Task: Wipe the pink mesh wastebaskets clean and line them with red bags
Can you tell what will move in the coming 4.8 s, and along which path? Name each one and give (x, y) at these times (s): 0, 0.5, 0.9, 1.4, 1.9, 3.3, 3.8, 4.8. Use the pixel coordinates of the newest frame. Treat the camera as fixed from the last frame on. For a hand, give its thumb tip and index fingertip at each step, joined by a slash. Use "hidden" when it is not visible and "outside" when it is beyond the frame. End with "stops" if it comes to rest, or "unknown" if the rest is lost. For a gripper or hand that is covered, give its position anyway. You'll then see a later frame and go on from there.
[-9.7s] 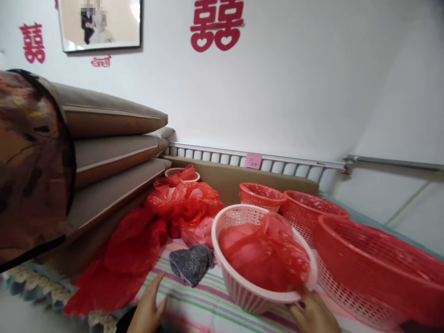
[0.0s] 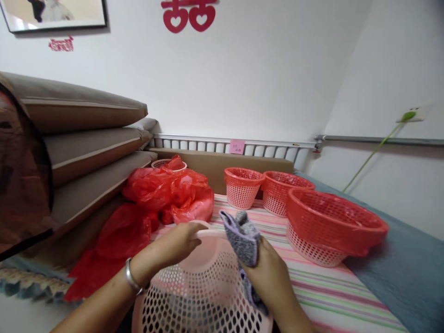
pink mesh wastebasket: (201, 285) (197, 286) (189, 273) (212, 293) (215, 290) (208, 279) (216, 289) (220, 279)
gray cloth with purple trim: (243, 242) (209, 220) (246, 266) (224, 227) (214, 224) (264, 264) (244, 228) (273, 269)
left hand: (201, 242)/(215, 231) (192, 234)/(201, 225) (170, 238)/(174, 229) (216, 237)/(231, 232) unknown
right hand: (243, 250)/(242, 237) (226, 234)/(222, 219) (239, 258)/(241, 258) (241, 241)/(231, 228) (235, 234)/(228, 216) (255, 257)/(260, 258) (255, 244)/(249, 223) (265, 263)/(267, 266)

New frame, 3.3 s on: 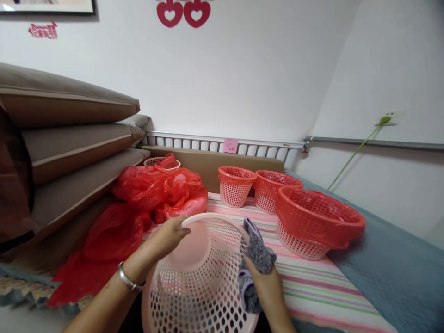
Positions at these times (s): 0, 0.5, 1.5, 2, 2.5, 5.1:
pink mesh wastebasket: (200, 276) (208, 285) (212, 275) (223, 293) (222, 286) (229, 240)
gray cloth with purple trim: (255, 259) (236, 225) (263, 263) (231, 228) (253, 230) (220, 233)
left hand: (191, 230)/(197, 224) (207, 235)/(222, 222) (197, 235)/(203, 221) unknown
right hand: (246, 253)/(251, 253) (246, 239)/(241, 220) (255, 258)/(258, 260) (249, 241)/(240, 228) (262, 250)/(262, 229) (223, 232)/(225, 226)

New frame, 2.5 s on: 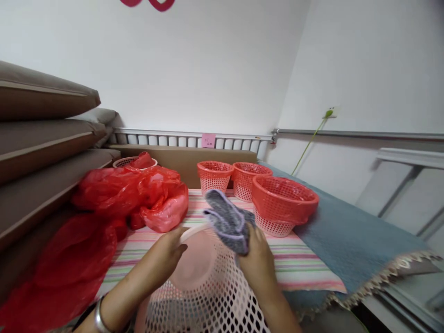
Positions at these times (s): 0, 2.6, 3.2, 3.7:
pink mesh wastebasket: (200, 287) (210, 234) (209, 242) (210, 235)
gray cloth with purple trim: (229, 223) (203, 229) (190, 258) hidden
left hand: (189, 243)/(198, 229) (183, 248)/(184, 260) (181, 249)/(183, 263) (182, 259)/(184, 264)
right hand: (237, 240)/(237, 220) (205, 227)/(206, 221) (189, 268)/(188, 254) unknown

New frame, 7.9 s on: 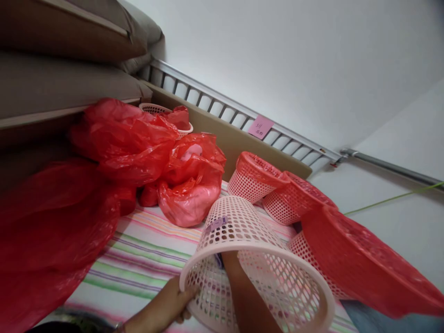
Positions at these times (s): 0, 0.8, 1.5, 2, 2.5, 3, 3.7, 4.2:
pink mesh wastebasket: (250, 264) (244, 272) (241, 264) (246, 282) (254, 275) (250, 273) (246, 275) (241, 265)
gray cloth with purple trim: hidden (200, 288) (215, 256) (197, 299) (223, 265) (215, 270) (212, 268) (214, 255)
left hand: (199, 281)/(198, 287) (194, 276)/(191, 285) (186, 261)/(189, 270) (192, 286)/(192, 293) (199, 287)/(198, 302) (195, 273)/(192, 289) (193, 276)/(191, 284) (187, 257)/(187, 271)

